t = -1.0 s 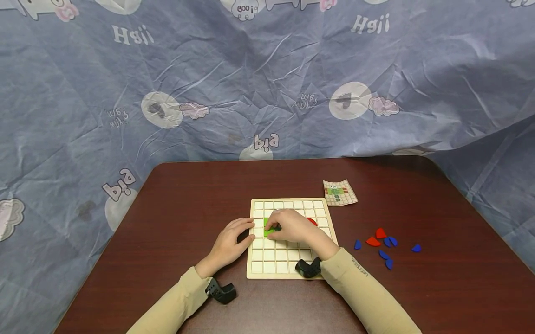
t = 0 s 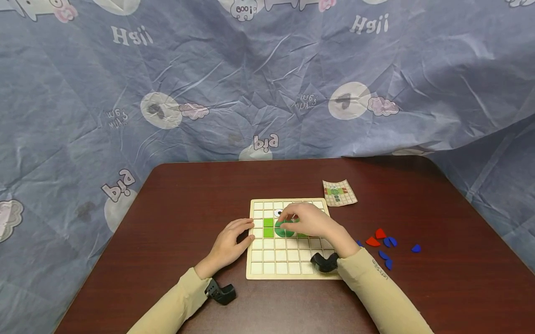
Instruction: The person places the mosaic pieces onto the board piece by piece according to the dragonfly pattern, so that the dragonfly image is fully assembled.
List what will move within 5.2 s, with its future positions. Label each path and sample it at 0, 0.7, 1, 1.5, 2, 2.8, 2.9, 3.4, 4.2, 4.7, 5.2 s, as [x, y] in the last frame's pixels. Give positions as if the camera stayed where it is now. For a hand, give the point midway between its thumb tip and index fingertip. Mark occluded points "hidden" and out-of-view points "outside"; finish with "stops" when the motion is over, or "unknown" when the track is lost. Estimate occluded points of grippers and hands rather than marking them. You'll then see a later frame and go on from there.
red quarter-circle tile: [380, 234] [380, 234] [380, 234] [380, 234] [380, 234] [379, 231] [379, 231] [378, 230] [378, 230] [369, 225] [343, 215]
right hand: [286, 226] [328, 219] [342, 217] [361, 218] [373, 223] [384, 230] [383, 230] [383, 230] [382, 232] [376, 224] [351, 212]

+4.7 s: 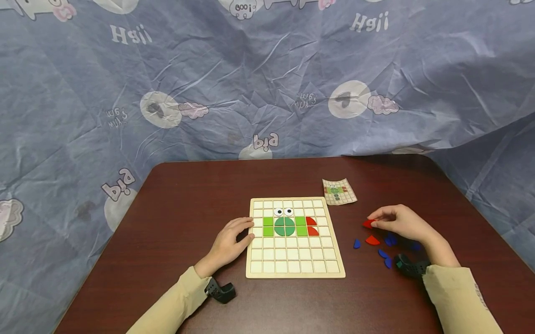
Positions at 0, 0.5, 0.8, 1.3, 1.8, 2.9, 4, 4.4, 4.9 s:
red quarter-circle tile: [369, 224] [343, 214] [320, 209] [283, 213] [262, 216] [257, 223] stops
right hand: [376, 223] [351, 211] [329, 207] [293, 209] [271, 214] [264, 219] [280, 217] [303, 220] [332, 221]

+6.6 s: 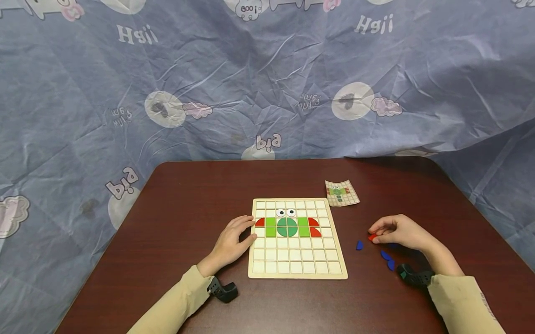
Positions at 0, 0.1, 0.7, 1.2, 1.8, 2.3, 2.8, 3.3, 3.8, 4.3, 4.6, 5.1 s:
red quarter-circle tile: [373, 238] [372, 237] [372, 236] [372, 234] [351, 221] [320, 221] [298, 218] [275, 218] [261, 224] [260, 231] stops
right hand: [378, 237] [379, 236] [381, 236] [377, 237] [351, 225] [323, 224] [301, 220] [279, 220] [269, 222] [266, 227] stops

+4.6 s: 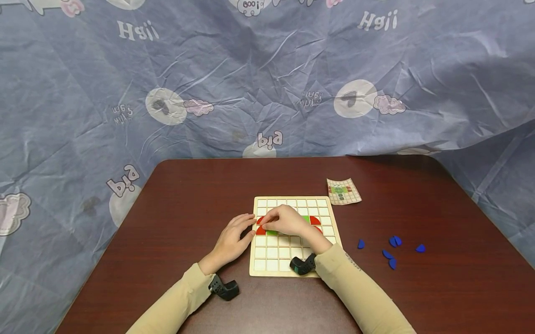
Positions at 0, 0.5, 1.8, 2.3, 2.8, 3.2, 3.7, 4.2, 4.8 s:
right hand: [267, 227] [267, 228] [288, 223] [313, 224] [337, 228] [353, 236] [361, 241] stops

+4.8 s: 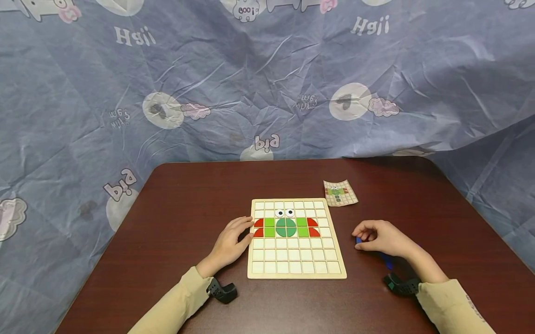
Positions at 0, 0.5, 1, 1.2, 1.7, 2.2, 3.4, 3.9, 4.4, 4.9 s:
small blue tile: [359, 240] [342, 232] [343, 231] [343, 230] [343, 229] [326, 225] [285, 238] [285, 243] stops
right hand: [361, 243] [358, 241] [350, 233] [349, 232] [349, 231] [333, 229] [291, 242] [291, 247] stops

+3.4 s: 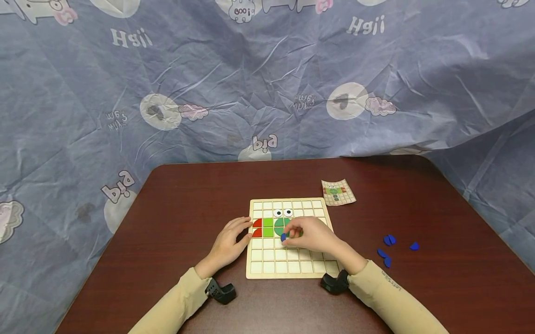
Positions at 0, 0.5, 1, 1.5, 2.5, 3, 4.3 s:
right hand: [289, 241] [289, 246] [288, 245] [289, 246] [289, 246] [289, 246] [344, 234]

